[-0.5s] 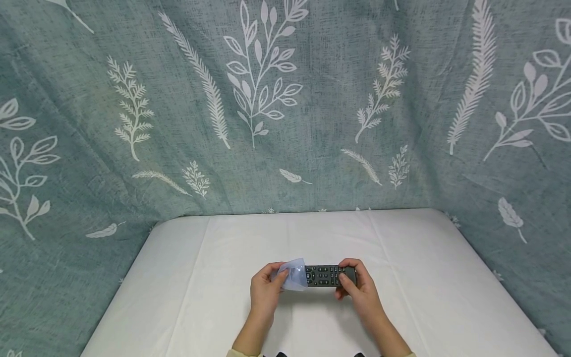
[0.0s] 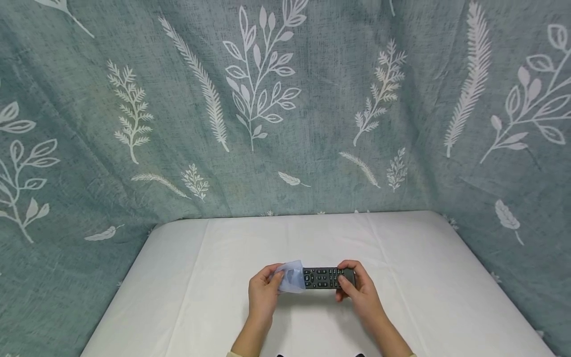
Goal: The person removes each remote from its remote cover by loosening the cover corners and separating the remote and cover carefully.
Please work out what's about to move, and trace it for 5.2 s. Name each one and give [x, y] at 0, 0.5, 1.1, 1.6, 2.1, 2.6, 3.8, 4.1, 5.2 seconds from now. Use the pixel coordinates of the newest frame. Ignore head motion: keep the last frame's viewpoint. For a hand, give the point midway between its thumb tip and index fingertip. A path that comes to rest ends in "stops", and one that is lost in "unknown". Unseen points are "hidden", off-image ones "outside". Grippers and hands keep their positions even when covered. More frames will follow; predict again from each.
translucent silicone remote cover: [290, 277] [289, 276] [289, 277] [288, 277] [287, 277] [285, 277] [281, 277] stops
left hand: [290, 266] [288, 266] [287, 266] [286, 265] [285, 266] [283, 266] [279, 266] stops

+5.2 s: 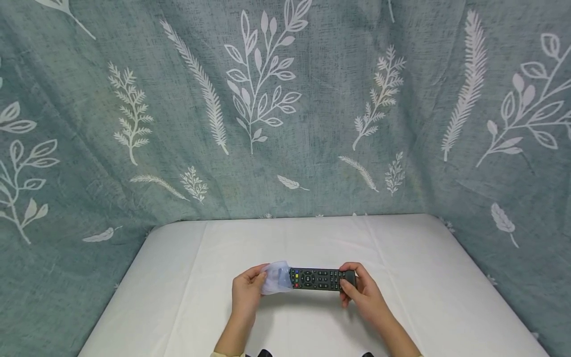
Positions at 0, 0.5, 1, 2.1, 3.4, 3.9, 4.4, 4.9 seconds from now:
black remote control: [319, 279] [321, 279] [323, 279] [325, 279] [344, 274] [343, 272] [341, 275] [338, 280]
translucent silicone remote cover: [277, 278] [275, 277] [276, 278] [276, 276] [257, 275] [267, 275] [275, 272] [277, 279]
left hand: [275, 266] [274, 266] [273, 267] [274, 265] [257, 266] [268, 268] [275, 277] [278, 288]
right hand: [344, 271] [346, 271] [346, 271] [351, 271] [368, 268] [364, 270] [362, 275] [358, 287]

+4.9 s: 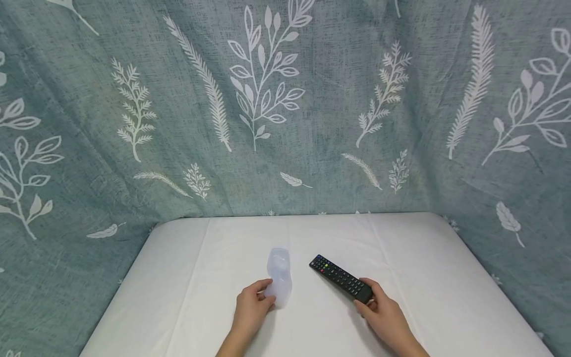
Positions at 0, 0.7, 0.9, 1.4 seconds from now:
black remote control: [341, 278] [338, 284] [335, 287] [332, 289]
translucent silicone remote cover: [279, 277] [280, 281] [280, 283] [286, 289]
left hand: [281, 285] [283, 292] [284, 296] [288, 308]
right hand: [361, 285] [354, 299] [349, 301] [343, 303]

